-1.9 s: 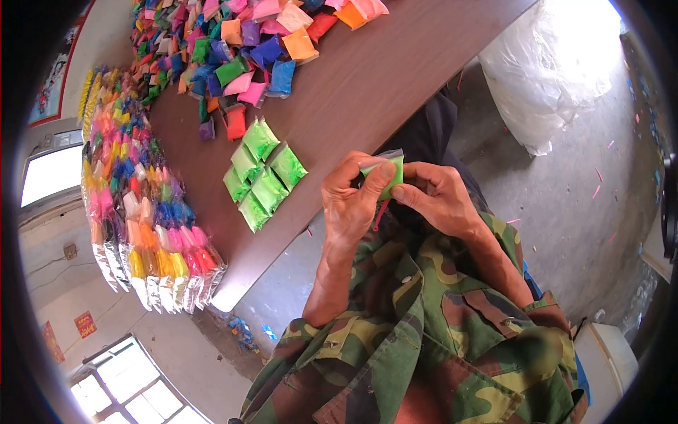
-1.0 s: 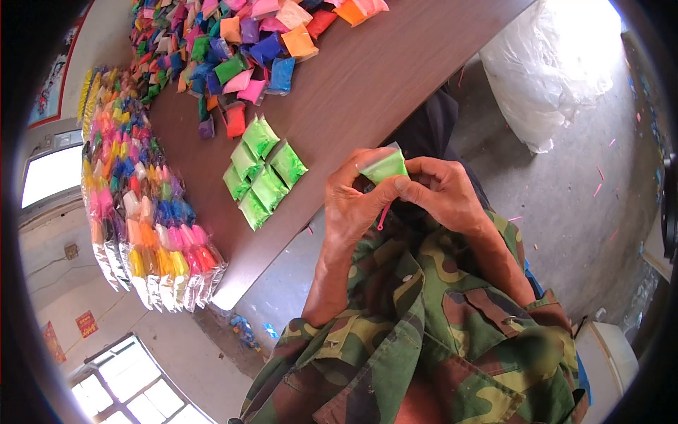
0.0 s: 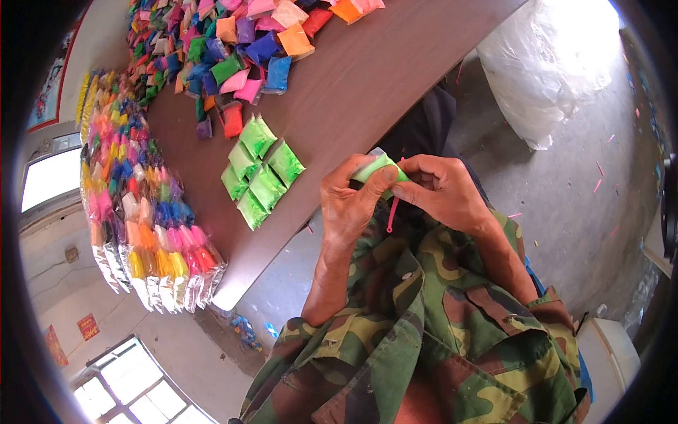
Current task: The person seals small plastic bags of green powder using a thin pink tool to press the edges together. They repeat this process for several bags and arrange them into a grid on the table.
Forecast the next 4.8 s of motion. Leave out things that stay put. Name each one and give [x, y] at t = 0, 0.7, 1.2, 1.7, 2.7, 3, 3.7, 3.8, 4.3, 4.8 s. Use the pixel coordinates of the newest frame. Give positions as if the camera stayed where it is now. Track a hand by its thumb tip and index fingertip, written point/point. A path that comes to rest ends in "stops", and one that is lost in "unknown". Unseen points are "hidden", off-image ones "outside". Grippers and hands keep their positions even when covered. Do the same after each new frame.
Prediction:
small bag of green powder: [380, 167] [384, 171] [384, 167] [382, 156] [370, 145] [358, 132] [347, 130] [348, 129] [352, 136] [358, 150]
thin pink plastic tool: [393, 212] [388, 211] [396, 208] [398, 204] [383, 193] [367, 185] [353, 176] [348, 177] [351, 181] [358, 191]
left hand: [393, 171]/[387, 166] [380, 166]/[381, 165] [389, 166]/[384, 164] [396, 168]/[384, 157] [377, 162]/[372, 155] [366, 156]/[364, 147] [343, 145]/[346, 140] [343, 145]/[346, 143] [342, 141]/[345, 138] [338, 144]/[346, 148]
right hand: [394, 187]/[394, 176] [393, 183]/[389, 175] [401, 182]/[394, 167] [409, 167]/[398, 159] [393, 162]/[387, 144] [376, 146]/[369, 130] [354, 140]/[350, 131] [355, 141]/[355, 131] [363, 145]/[354, 138] [366, 156]/[362, 150]

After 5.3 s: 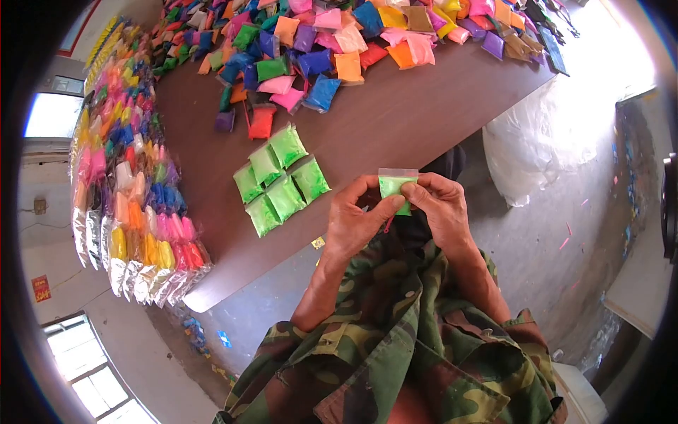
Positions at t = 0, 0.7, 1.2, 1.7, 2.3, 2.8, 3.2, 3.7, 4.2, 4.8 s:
small bag of green powder: [396, 188] [401, 182] [397, 186] [396, 163] [399, 150] [394, 142] [394, 141] [395, 139] [396, 140] [401, 142]
thin pink plastic tool: [389, 224] hidden hidden [383, 198] [353, 179] [360, 173] [373, 168] [377, 163] [379, 152] [388, 133]
left hand: [401, 195]/[393, 183] [400, 200]/[395, 192] [399, 191]/[393, 190] [391, 205]/[382, 190] [352, 205]/[350, 194] [352, 197]/[352, 191] [358, 186]/[356, 181] [366, 177]/[364, 176] [371, 162]/[368, 158] [381, 138]/[377, 138]
right hand: [407, 186]/[399, 182] [415, 179]/[405, 174] [406, 186]/[399, 178] [403, 155]/[399, 158] [406, 146]/[407, 134] [404, 168]/[401, 148] [407, 164]/[400, 146] [413, 169]/[399, 145] stops

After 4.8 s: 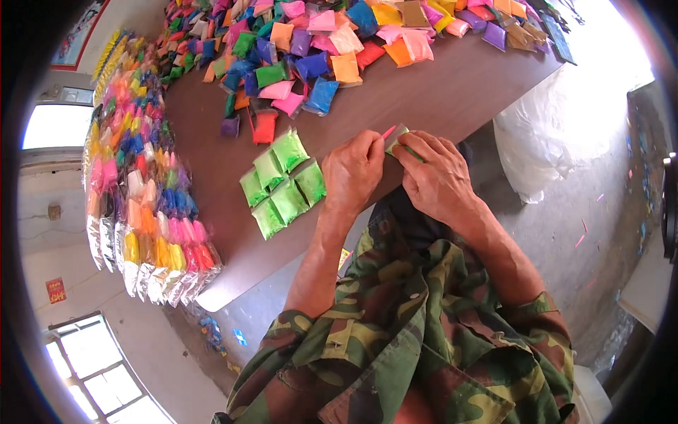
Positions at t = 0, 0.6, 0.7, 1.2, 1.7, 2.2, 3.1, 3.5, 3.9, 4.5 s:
thin pink plastic tool: [387, 134] [393, 131] [395, 146] [406, 150] [414, 139] [413, 148] [393, 149] [391, 149] [398, 153] [274, 186]
left hand: [379, 139]/[376, 139] [386, 138]/[381, 141] [389, 152]/[383, 154] [399, 156]/[394, 157] [404, 142]/[397, 146] [406, 153]/[400, 154] [387, 158]/[383, 159] [386, 158]/[382, 161] [388, 159]/[383, 162] [274, 198]/[273, 198]
right hand: [413, 171]/[398, 149] [414, 171]/[404, 151] [415, 169]/[408, 147] [414, 172]/[418, 153] [413, 168]/[418, 155] [412, 168]/[417, 155] [417, 160]/[414, 148] [412, 161]/[415, 148] [413, 161]/[413, 148] [405, 182]/[403, 150]

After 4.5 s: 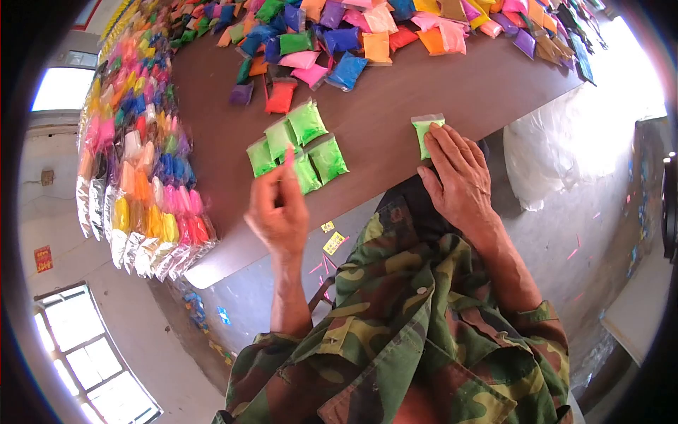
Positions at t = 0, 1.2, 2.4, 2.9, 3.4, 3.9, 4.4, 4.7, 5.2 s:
small bag of green powder: [426, 134] [420, 133] [421, 131] [423, 134] [428, 132] [330, 162] [311, 158] [310, 158] [318, 158]
thin pink plastic tool: [289, 157] [234, 196] stops
left hand: [289, 170]/[286, 170] [235, 204]/[236, 205] stops
right hand: [426, 170]/[430, 137] [423, 180]/[426, 143] [427, 171]/[431, 133] [428, 164]/[436, 122] [438, 158]/[434, 129] [353, 186]/[338, 162] [336, 182]/[322, 162] [335, 183]/[320, 160] [381, 156]/[375, 138]

